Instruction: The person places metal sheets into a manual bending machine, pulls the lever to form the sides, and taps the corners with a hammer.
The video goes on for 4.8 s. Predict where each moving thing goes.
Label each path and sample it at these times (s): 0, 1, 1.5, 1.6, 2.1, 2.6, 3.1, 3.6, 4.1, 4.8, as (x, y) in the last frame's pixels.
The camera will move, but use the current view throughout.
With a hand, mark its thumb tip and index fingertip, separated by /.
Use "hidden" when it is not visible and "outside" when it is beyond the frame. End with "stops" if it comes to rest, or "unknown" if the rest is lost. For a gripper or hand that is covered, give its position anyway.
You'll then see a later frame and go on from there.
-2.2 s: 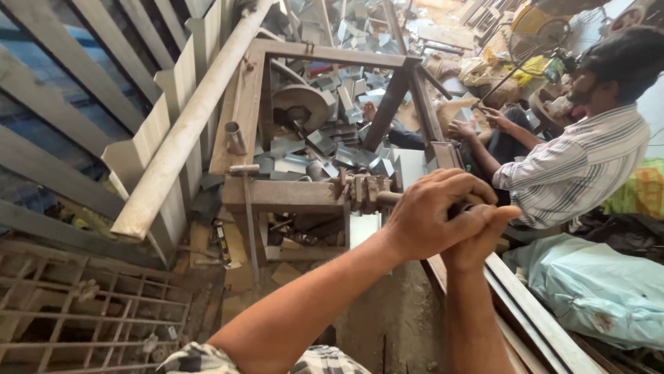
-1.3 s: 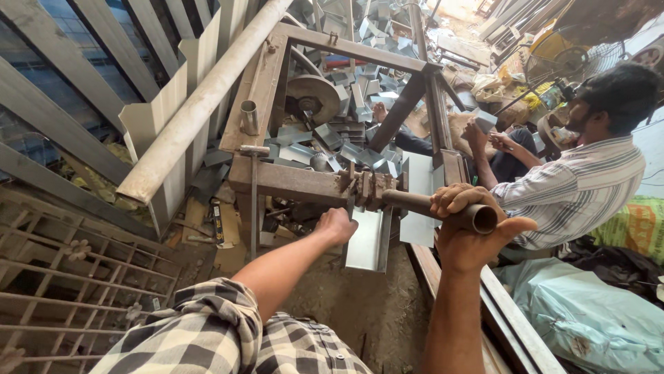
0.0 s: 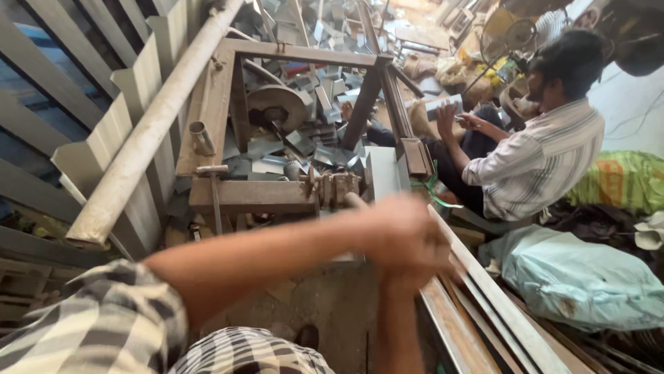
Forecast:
rusty pipe lever of the bending machine: (376, 219) (369, 238) (371, 226) (373, 223) (365, 164) (366, 138) (365, 134) (384, 156) (363, 239) (346, 237)
galvanized sheet metal box piece: hidden (328, 234) (331, 229) (332, 230) (339, 233) (329, 227) (328, 234) (315, 286) (280, 270) (177, 218)
left hand: (464, 277)/(434, 268) (424, 297)/(414, 286) (439, 274)/(409, 268) (443, 257)/(413, 256) (437, 88)/(422, 122) (420, 41)/(407, 72) (411, 35)/(409, 70) (435, 120)/(417, 131) (368, 313)/(397, 280) (163, 223)/(179, 224)
right hand: (444, 241)/(418, 220) (334, 284)/(351, 252) (315, 271)/(321, 241) (316, 270)/(319, 243) (334, 263)/(324, 217) (330, 258)/(315, 208) (336, 266)/(312, 225) (316, 300)/(320, 280) (279, 304)/(295, 268) (185, 264)/(149, 245)

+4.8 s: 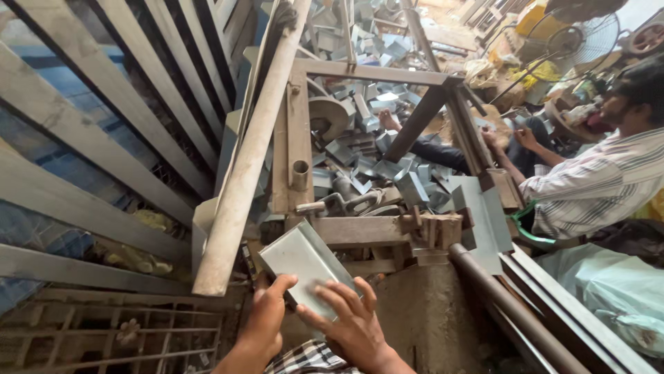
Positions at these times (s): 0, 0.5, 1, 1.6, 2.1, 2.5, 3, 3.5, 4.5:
galvanized sheet metal box piece: (308, 272) (290, 282) (326, 246) (359, 231) (355, 230) (354, 229) (337, 233) (337, 227) (339, 236)
metal hammer with pipe head: (311, 215) (324, 252) (377, 275) (573, 277) (458, 254) (429, 287) (423, 286) (419, 276) (420, 307)
left hand: (291, 275)/(295, 270) (267, 266)/(263, 250) (305, 234)/(307, 223) (334, 231)/(342, 211) (337, 226)/(340, 210) (336, 227)/(335, 212) (328, 208)/(328, 208) (335, 202)/(337, 201) (320, 223)/(315, 212)
right hand: (323, 323)/(298, 309) (319, 299)/(335, 271) (387, 308)/(387, 325) (528, 324)/(498, 350) (453, 299)/(440, 317) (423, 332)/(417, 348) (419, 317)/(411, 337) (410, 305)/(409, 313) (408, 343)/(411, 361)

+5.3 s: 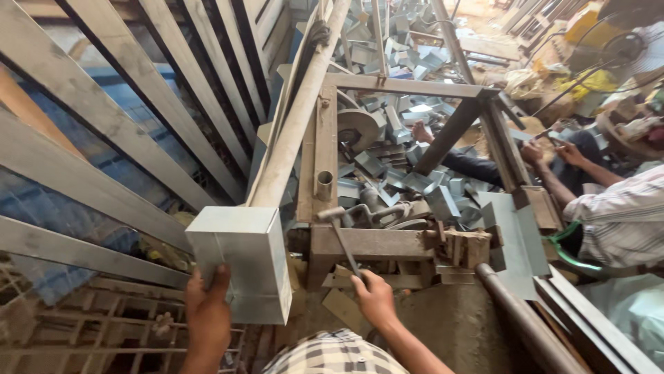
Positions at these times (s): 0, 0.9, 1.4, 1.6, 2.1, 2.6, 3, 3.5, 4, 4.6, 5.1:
galvanized sheet metal box piece: (243, 264) (283, 239) (356, 260) (375, 269) (322, 335) (334, 302) (307, 289) (382, 231) (390, 237) (390, 240) (399, 242)
metal hammer with pipe head: (345, 249) (332, 286) (332, 286) (332, 286) (332, 286) (332, 286) (355, 355) outside outside (585, 211) (293, 291)
left hand: (225, 267)/(228, 258) (278, 253)/(291, 248) (342, 270)/(354, 273) (357, 286)/(359, 282) (331, 299)/(351, 267) (303, 293)/(318, 276) (279, 273)/(290, 255) (362, 232)/(366, 218) (363, 234)/(366, 217) (363, 235)/(367, 218) (363, 243)/(370, 224)
right hand: (354, 277)/(356, 274) (362, 318)/(377, 295) (373, 338)/(390, 290) (399, 316)/(408, 291) (362, 341)/(364, 305) (340, 304)/(343, 290) (368, 305)/(361, 312) outside/(453, 373) outside (551, 280)/(535, 296) (423, 303)/(420, 327)

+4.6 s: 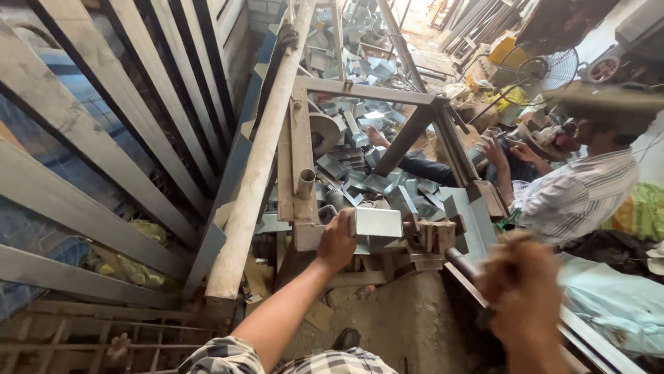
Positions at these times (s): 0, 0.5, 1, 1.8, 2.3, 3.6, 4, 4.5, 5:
galvanized sheet metal box piece: (376, 229) (382, 230) (377, 231) (381, 233) (384, 234) (385, 236) (350, 238) (352, 234) (360, 228)
metal hammer with pipe head: (565, 171) (397, 230) (378, 251) (449, 210) (425, 229) (446, 313) (434, 284) (429, 258) (442, 279)
left hand: (350, 226)/(354, 210) (349, 234)/(355, 216) (346, 229)/(351, 211) (353, 231)/(358, 214) (358, 233)/(361, 216) (367, 216)/(374, 204) (352, 211)/(355, 209) (355, 210)/(356, 210) (358, 217)/(362, 211)
right hand: (523, 242)/(512, 257) (418, 277)/(417, 300) (391, 285)/(389, 309) (457, 272)/(449, 293) (434, 279)/(424, 298) (427, 348)/(420, 356) (425, 320)/(414, 340) (420, 292)/(411, 303) (428, 315)/(419, 333)

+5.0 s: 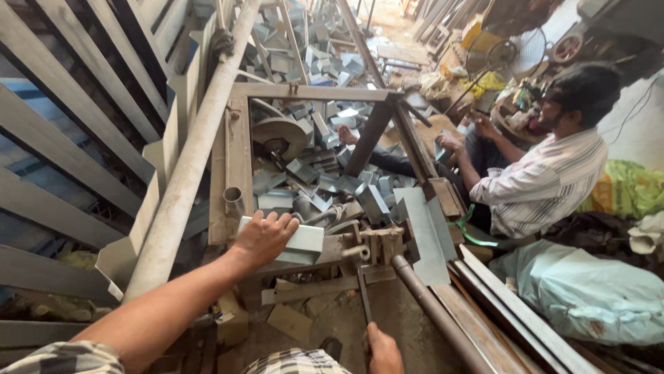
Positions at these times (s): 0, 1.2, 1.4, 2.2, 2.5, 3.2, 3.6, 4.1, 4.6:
rusty pipe lever of the bending machine: (441, 316) (441, 316) (441, 316) (441, 316) (441, 316) (441, 316) (436, 320) (432, 323) (449, 298)
galvanized sheet metal box piece: (287, 240) (283, 241) (284, 245) (151, 321) (148, 307) (279, 274) (499, 354) (595, 354) (526, 346)
metal hammer with pipe head: (364, 292) (349, 284) (354, 322) (252, 253) (254, 259) (320, 204) stops
left hand: (284, 229)/(288, 221) (276, 235)/(288, 222) (276, 235)/(290, 222) (123, 320)/(124, 310) (128, 311)/(130, 299) (267, 278)/(271, 269) outside/(435, 305) outside (519, 350)/(492, 334)
right hand: (373, 323)/(367, 343) (363, 314)/(363, 338) (363, 342)/(366, 360) (261, 282)/(262, 280) (253, 295)/(258, 285) (305, 369)/(323, 319) outside outside outside

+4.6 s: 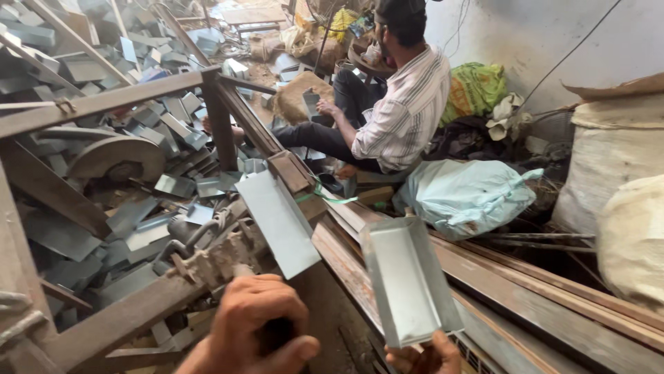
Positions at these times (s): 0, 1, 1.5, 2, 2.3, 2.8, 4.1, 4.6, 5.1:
rusty pipe lever of the bending machine: (261, 306) (231, 257) (237, 256) (243, 254) (246, 254) (254, 263) (315, 305) (315, 305) (255, 233)
galvanized sheet metal box piece: (408, 280) (371, 155) (317, 153) (296, 164) hidden hidden hidden hidden hidden
galvanized sheet with folded sides: (277, 221) (277, 221) (277, 221) (277, 221) (277, 221) (284, 205) (313, 361) (232, 346) (189, 318)
left hand: (318, 347)/(294, 339) (231, 229)/(248, 250) unknown
right hand: (439, 328)/(420, 311) (375, 159)/(364, 166) (322, 153)/(331, 163) (314, 156)/(317, 162) (321, 122)/(321, 130) (300, 197)/(323, 199) (327, 352)/(341, 356) (272, 361)/(301, 304) (207, 247)/(209, 234)

